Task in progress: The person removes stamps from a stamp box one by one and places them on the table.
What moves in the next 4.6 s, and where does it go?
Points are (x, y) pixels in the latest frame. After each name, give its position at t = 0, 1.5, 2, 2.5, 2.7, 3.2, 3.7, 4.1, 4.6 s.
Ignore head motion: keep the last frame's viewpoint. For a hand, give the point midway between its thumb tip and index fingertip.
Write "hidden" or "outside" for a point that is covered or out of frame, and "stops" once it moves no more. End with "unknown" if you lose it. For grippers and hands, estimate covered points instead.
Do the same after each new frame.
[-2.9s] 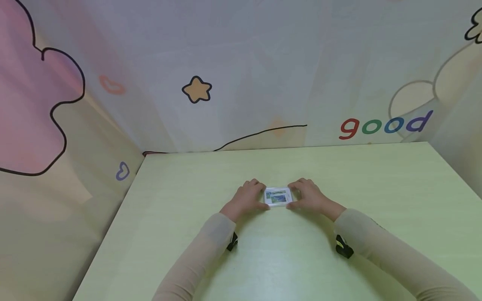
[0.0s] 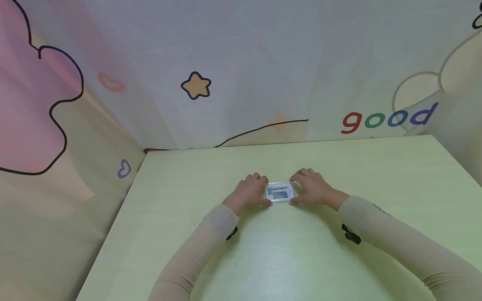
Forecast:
clear plastic box lid: (280, 191) (297, 187) (305, 187) (310, 188) (312, 188) (314, 188) (314, 188) (313, 188) (309, 189)
left hand: (271, 190) (286, 185) (295, 186) (299, 186) (301, 187) (302, 188) (302, 188) (301, 188) (295, 183)
right hand: (289, 189) (306, 184) (315, 184) (319, 185) (320, 186) (322, 186) (322, 187) (323, 185) (318, 183)

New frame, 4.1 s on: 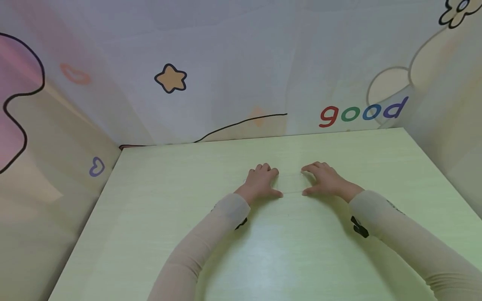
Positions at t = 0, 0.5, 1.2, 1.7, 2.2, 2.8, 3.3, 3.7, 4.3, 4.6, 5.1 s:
left hand: (280, 182) (274, 178) (261, 179) (255, 182) (252, 185) stops
right hand: (301, 179) (297, 177) (285, 178) (272, 184) (266, 185) stops

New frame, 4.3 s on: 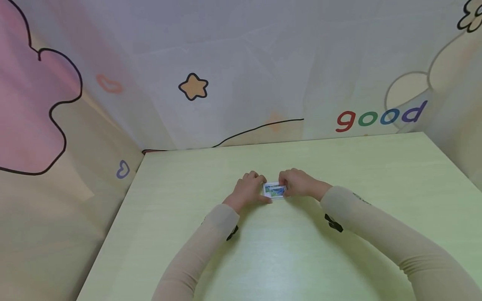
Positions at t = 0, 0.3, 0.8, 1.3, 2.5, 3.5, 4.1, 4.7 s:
blue-green landscape stamp: (278, 191) (278, 192) (279, 190) (279, 191) (279, 208) (278, 217) stops
right hand: (283, 188) (281, 188) (284, 187) (284, 184) (284, 201) (282, 209) stops

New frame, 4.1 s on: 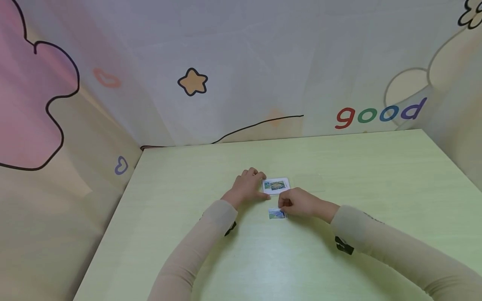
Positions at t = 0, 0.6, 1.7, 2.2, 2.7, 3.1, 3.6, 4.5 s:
right hand: (281, 206) (281, 206) (281, 202) (281, 197) (279, 186) stops

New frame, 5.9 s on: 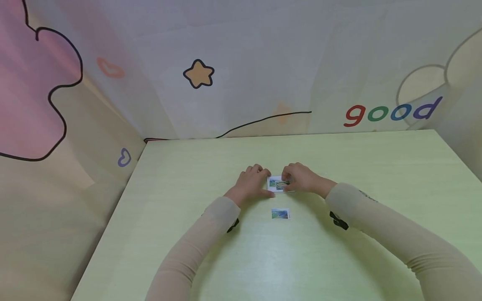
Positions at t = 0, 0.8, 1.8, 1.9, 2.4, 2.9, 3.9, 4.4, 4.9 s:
dark green and beige stamp: (282, 185) (283, 185) (283, 185) (283, 185) (284, 185) (285, 184) (290, 189) (299, 199) (303, 205)
right hand: (284, 183) (283, 183) (283, 183) (283, 183) (283, 181) (285, 178) (291, 182) (298, 191) (300, 197)

